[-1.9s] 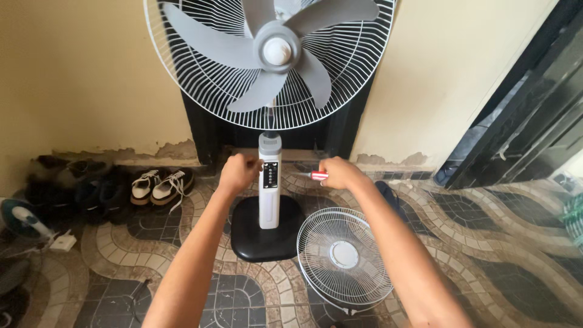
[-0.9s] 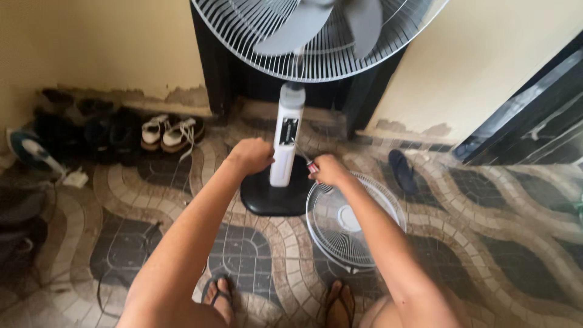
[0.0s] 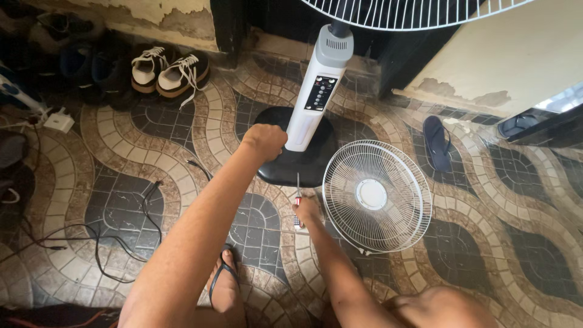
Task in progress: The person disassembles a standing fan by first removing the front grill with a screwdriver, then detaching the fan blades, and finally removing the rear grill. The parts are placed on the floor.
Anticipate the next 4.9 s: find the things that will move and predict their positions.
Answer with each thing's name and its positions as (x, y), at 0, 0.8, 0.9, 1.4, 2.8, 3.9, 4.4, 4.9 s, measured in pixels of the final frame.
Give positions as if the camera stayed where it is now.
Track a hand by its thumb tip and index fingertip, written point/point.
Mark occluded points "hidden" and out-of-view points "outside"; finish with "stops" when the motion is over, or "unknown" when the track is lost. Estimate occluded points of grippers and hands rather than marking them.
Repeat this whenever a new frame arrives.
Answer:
red and white screwdriver: (299, 202) (307, 222) stops
left hand: (278, 153)/(274, 147) (280, 133)/(276, 131) (286, 134)/(282, 130) (348, 41)/(345, 36) outside outside outside outside
right hand: (293, 206)/(300, 205) (303, 124)/(303, 118) (306, 105)/(308, 101) (386, 15)/(386, 14) outside outside outside outside

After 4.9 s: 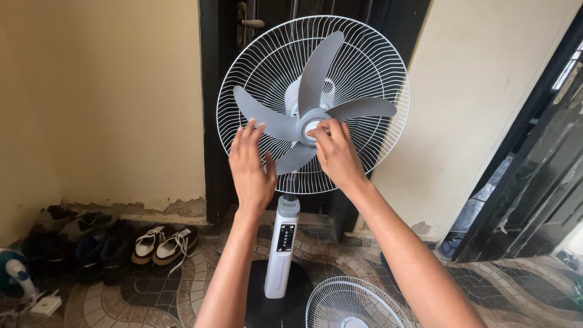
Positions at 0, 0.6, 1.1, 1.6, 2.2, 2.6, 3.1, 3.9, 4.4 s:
left hand: (265, 156)/(259, 127) (272, 150)/(275, 169) (268, 153)/(263, 139) (286, 163)/(269, 129) (299, 172)/(292, 139) (299, 163)/(283, 131) (265, 156)/(252, 136) (277, 155)/(274, 132) (276, 155)/(274, 133)
right hand: (318, 144)/(311, 133) (318, 144)/(311, 132) (317, 144)/(314, 131) (317, 144)/(315, 130) (311, 143)/(322, 130) (319, 143)/(314, 130) (317, 146)/(316, 129) stops

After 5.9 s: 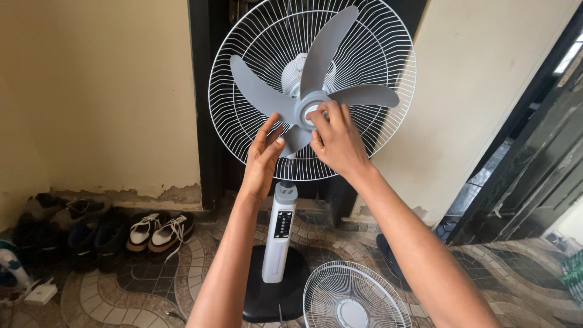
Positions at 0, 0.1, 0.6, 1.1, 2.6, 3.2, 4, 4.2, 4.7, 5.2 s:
left hand: (281, 142)/(275, 116) (282, 142)/(276, 116) (298, 147)/(291, 119) (300, 148)/(292, 119) (302, 148)/(295, 118) stops
right hand: (314, 131)/(314, 115) (313, 127)/(318, 112) (312, 132)/(313, 116) (316, 130)/(313, 116) (317, 130)/(315, 113) (311, 128)/(310, 115) (312, 127)/(319, 112) (310, 116)/(326, 110) (312, 127)/(320, 111) (307, 123)/(318, 113)

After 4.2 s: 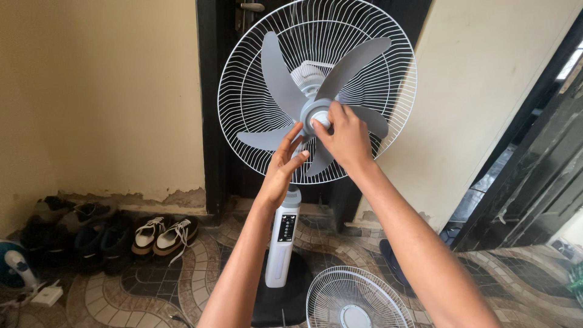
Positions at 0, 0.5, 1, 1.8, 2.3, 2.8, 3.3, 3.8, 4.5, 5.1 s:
white blade locking cap: (321, 120) (319, 121) (319, 121) (319, 121) (322, 121) (320, 120) (320, 122) (322, 123) (316, 177) (282, 265)
grey five-blade fan propeller: (318, 117) (319, 117) (319, 117) (318, 118) (319, 117) (318, 117) (318, 117) (319, 119) (330, 163) (330, 163)
left hand: (308, 155)/(301, 124) (307, 154)/(301, 123) (308, 156)/(302, 124) (308, 155)/(302, 124) (309, 156)/(302, 124) (308, 155)/(301, 124) (308, 154)/(299, 123) (306, 153)/(300, 124) (297, 183)/(303, 181) (270, 248)/(265, 251)
right hand: (315, 121)/(331, 115) (317, 132)/(325, 117) (312, 128)/(323, 118) (316, 132)/(323, 118) (315, 120)/(332, 114) (316, 127)/(327, 115) (316, 131)/(321, 118) (316, 126)/(333, 121) (318, 180)/(322, 171) (288, 271)/(287, 261)

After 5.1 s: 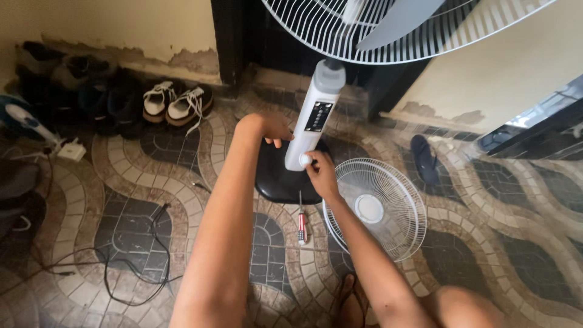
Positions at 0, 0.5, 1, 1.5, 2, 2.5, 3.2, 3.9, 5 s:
white blade locking cap: (305, 160) (291, 187) (301, 181) (303, 188) stops
grey five-blade fan propeller: (405, 20) (405, 20) (405, 20) (405, 20) (405, 20) (405, 20) outside outside outside
left hand: (291, 139)/(284, 141) (296, 142)/(291, 137) (284, 142)/(280, 130) (289, 136)/(288, 129) (316, 110)/(318, 109) outside outside outside outside
right hand: (307, 164)/(308, 154) (295, 192)/(292, 183) (305, 187)/(303, 178) (298, 185)/(297, 179) (312, 152)/(297, 130) (491, 11)/outside outside outside outside

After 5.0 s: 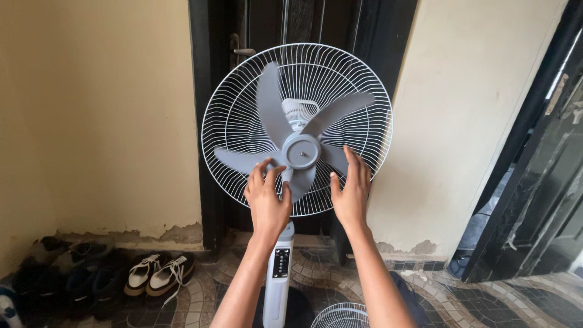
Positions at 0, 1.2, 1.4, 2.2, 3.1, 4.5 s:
left hand: (285, 185)/(281, 169) (284, 185)/(282, 170) (285, 184)/(284, 173) (281, 180)/(281, 170) (290, 183)/(283, 162) (297, 190)/(293, 157)
right hand: (335, 173)/(347, 148) (314, 193)/(311, 193) (328, 178)/(326, 175) (323, 174)/(321, 170) (298, 134)/(304, 123) (300, 153)/(301, 152)

